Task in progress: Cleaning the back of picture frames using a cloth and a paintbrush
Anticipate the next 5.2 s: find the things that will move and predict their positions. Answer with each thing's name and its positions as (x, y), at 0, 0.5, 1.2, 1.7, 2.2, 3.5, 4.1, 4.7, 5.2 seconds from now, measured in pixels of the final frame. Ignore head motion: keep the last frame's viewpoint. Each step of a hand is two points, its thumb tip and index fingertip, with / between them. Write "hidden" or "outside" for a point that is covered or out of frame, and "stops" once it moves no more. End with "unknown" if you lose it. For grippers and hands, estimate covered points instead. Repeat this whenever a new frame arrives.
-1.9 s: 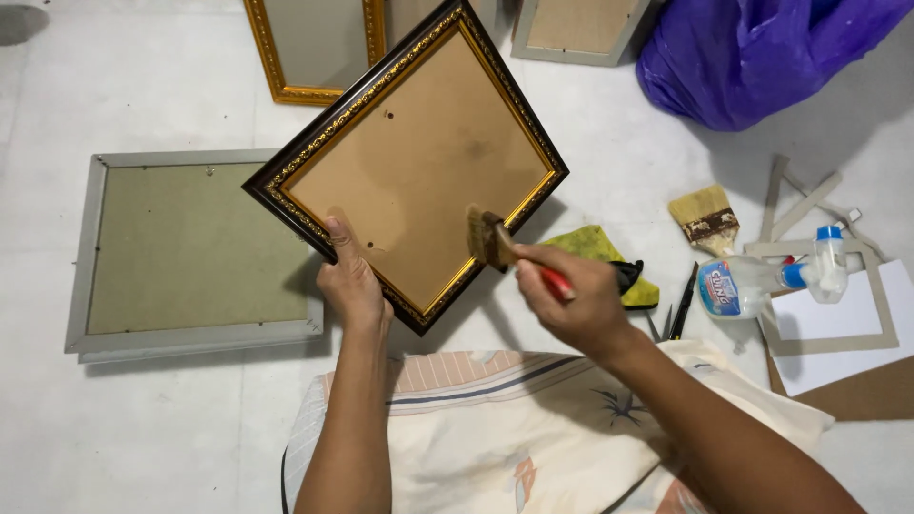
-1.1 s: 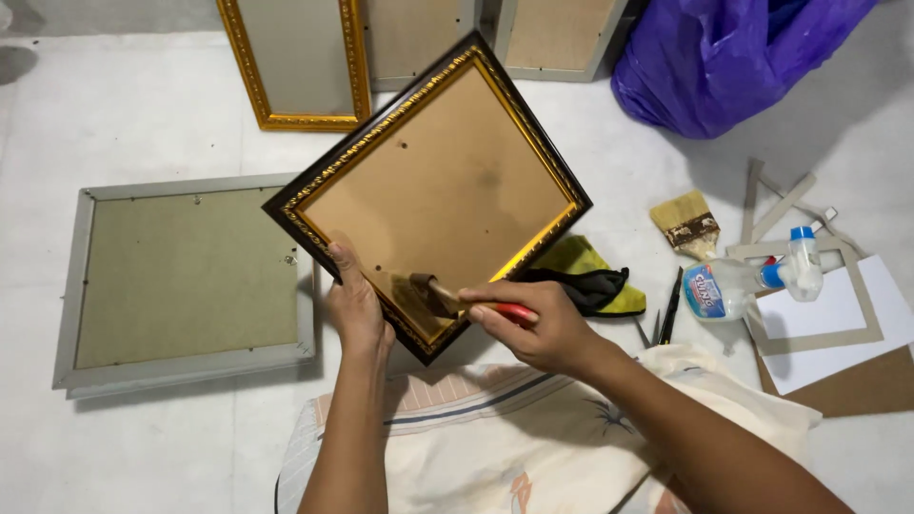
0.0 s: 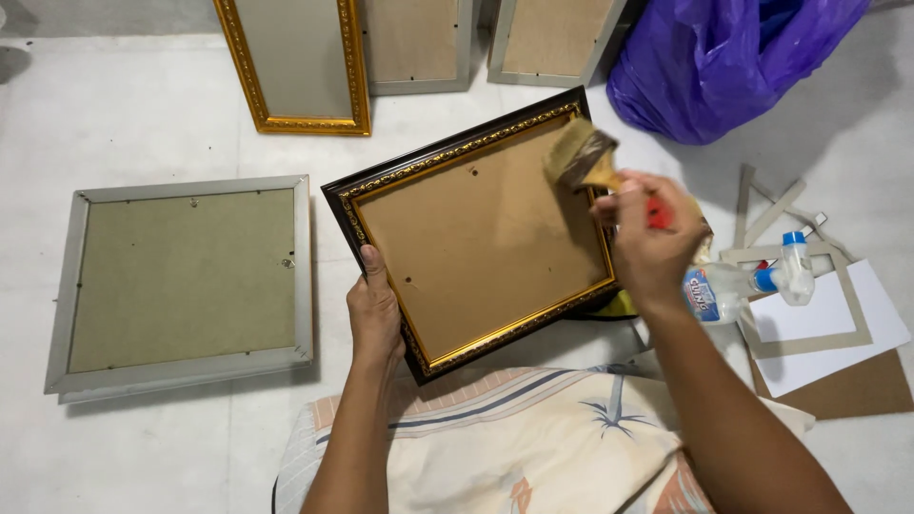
black and gold picture frame with grey and tan back: (478, 236) (400, 194) (416, 197) (480, 243) (462, 237) (378, 207) (385, 215) (383, 216) (424, 243)
paintbrush with red-tipped handle: (606, 174) (559, 212) (598, 262) (598, 262) (598, 262) (598, 235) (597, 215) (589, 214) (589, 214)
yellow and black cloth: (611, 304) (611, 304) (611, 304) (611, 304) (611, 304) (611, 304) (611, 304) (549, 285) (557, 301)
left hand: (365, 252)/(397, 270) (287, 248)/(336, 258) (281, 244)/(333, 252) (328, 251)/(352, 248) (325, 264)/(316, 258) (282, 247)/(296, 272) (290, 243)/(305, 274) (288, 245)/(306, 274) (336, 242)/(344, 270)
right hand: (630, 181)/(618, 176) (586, 211)/(572, 206) (595, 191)/(584, 188) (640, 189)/(607, 180) (587, 221)/(594, 183) (583, 282)/(594, 281) (604, 238)/(629, 216) (547, 275)/(537, 267) (548, 294)/(539, 285)

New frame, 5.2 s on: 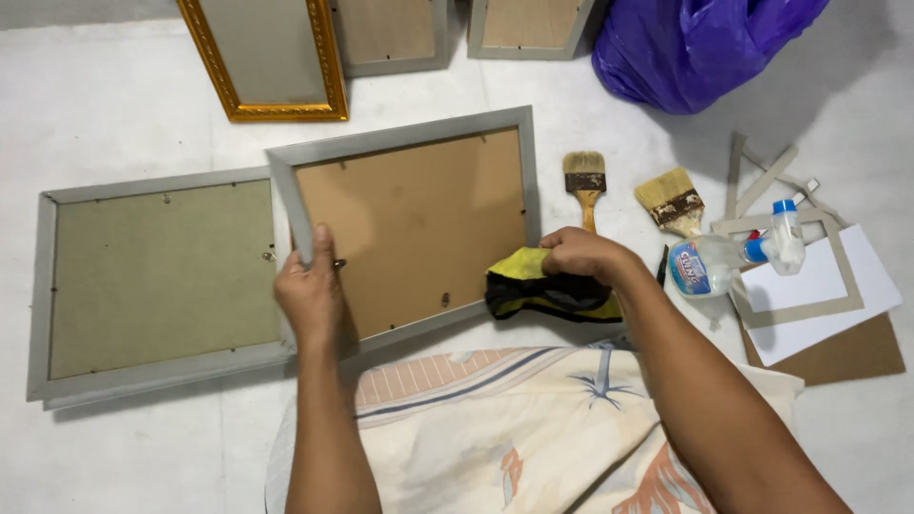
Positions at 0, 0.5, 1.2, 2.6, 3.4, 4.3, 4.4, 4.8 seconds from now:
black and gold picture frame with grey and tan back: (411, 228) (448, 253) (460, 244) stops
yellow and black cloth: (550, 286) (554, 301) (488, 253) (464, 230) (457, 191) (460, 193) (465, 192) (455, 226)
left hand: (319, 231)/(329, 260) (371, 253)/(368, 267) (426, 268)/(413, 277) (443, 271)/(450, 262) (282, 251)/(369, 188) (347, 212)/(369, 214) (377, 223)/(392, 215) (371, 226)/(349, 207)
right hand: (543, 276)/(534, 266) (549, 283)/(558, 270) (516, 270)/(505, 234) (507, 246)/(521, 262) (549, 195)/(521, 210) (602, 167)/(566, 179) (613, 145)/(556, 168) (535, 233)/(563, 178)

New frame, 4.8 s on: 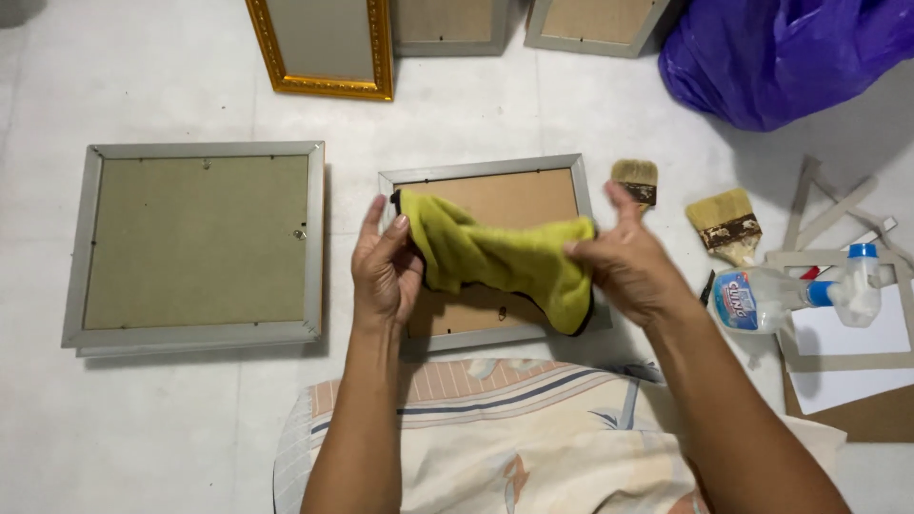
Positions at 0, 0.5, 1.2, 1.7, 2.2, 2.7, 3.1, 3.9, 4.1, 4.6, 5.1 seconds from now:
yellow and black cloth: (497, 260) (499, 243) (517, 252) (512, 243) (516, 258) (526, 266) (540, 270) (656, 226) (673, 220) (684, 225) (681, 223)
left hand: (401, 222)/(381, 199) (436, 240)/(381, 186) (419, 224)/(411, 240) (494, 255)/(508, 240) (478, 248)/(458, 218) (487, 247)/(476, 236) (496, 230)/(472, 208) (427, 343)/(379, 253) (435, 352)/(380, 259) (434, 362)/(385, 258) (440, 341)/(386, 258)
right hand: (573, 248)/(609, 190) (584, 226)/(590, 190) (645, 214)/(637, 198) (518, 280)/(523, 227) (555, 237)/(546, 221) (535, 268)/(538, 262) (558, 283)/(543, 252) (675, 221)/(673, 200) (700, 217)/(698, 194) stops

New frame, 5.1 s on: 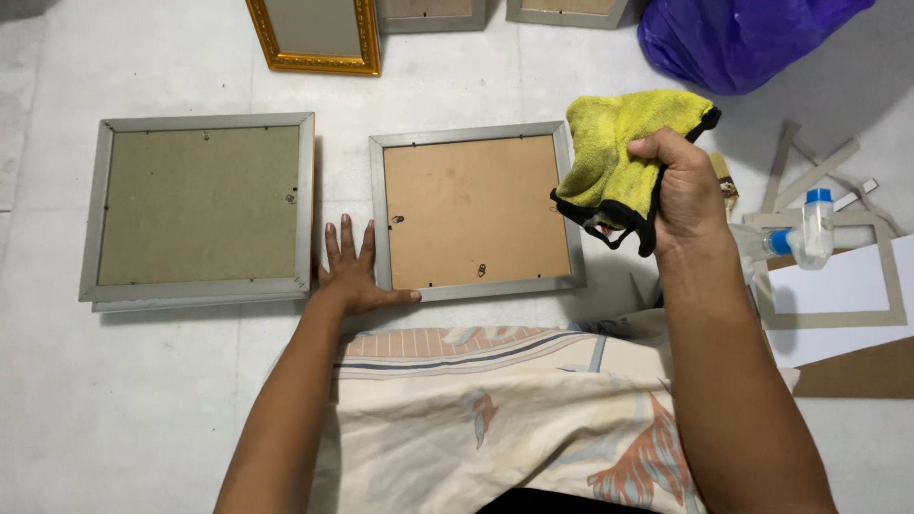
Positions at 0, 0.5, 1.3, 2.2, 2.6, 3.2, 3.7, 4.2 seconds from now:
paintbrush with red-tipped handle: (563, 110) (563, 110) (563, 110) (563, 110) (563, 110) (563, 110) (627, 100) (635, 104)
yellow and black cloth: (628, 163) (657, 146) (589, 130) (590, 210) (596, 275) (592, 241) (579, 156) (590, 211)
right hand: (638, 154)/(644, 136) (675, 141)/(671, 117) (604, 155)/(596, 112) (609, 231)/(597, 217) (623, 300)/(600, 277) (611, 265)/(600, 221) (594, 181)/(586, 134) (619, 236)/(592, 195)

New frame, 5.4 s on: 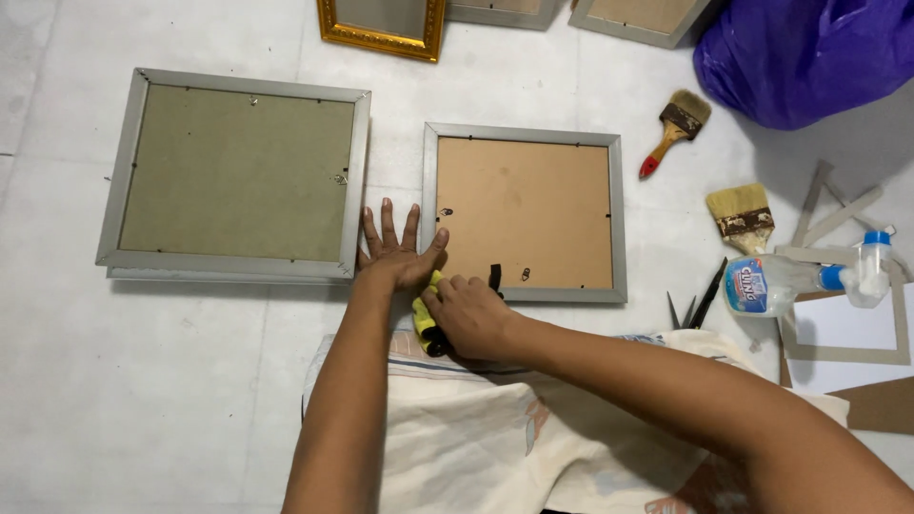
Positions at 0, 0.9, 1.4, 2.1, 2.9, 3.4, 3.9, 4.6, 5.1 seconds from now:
yellow and black cloth: (431, 314) (625, 310) (528, 235) (434, 200) (437, 173) (489, 133) (521, 141) (558, 175) (611, 222)
left hand: (447, 231)/(413, 207) (463, 293)/(413, 203) stops
right hand: (445, 328)/(429, 292) (637, 328)/(625, 291) (521, 219)/(542, 234) (442, 201)/(430, 189) (439, 200)/(450, 176) (487, 149)/(490, 132) (520, 157)/(520, 135) (557, 201)/(565, 172) (626, 252)/(612, 217)

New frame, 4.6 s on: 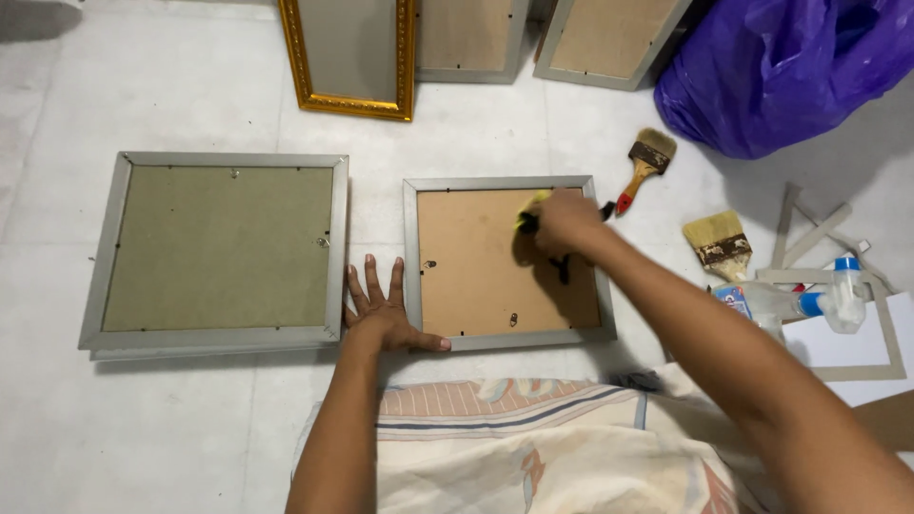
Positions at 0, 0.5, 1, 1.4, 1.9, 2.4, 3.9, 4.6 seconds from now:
yellow and black cloth: (536, 217) (591, 260) (458, 309) (444, 268) (421, 207) (415, 209) (599, 347) (596, 244)
right hand: (537, 242)/(543, 212) (609, 289)/(592, 255) (467, 320)/(448, 293) (462, 291)/(439, 255) (426, 207)/(415, 196) (423, 212)/(415, 199) (602, 373)/(600, 334) (609, 270)/(599, 229)

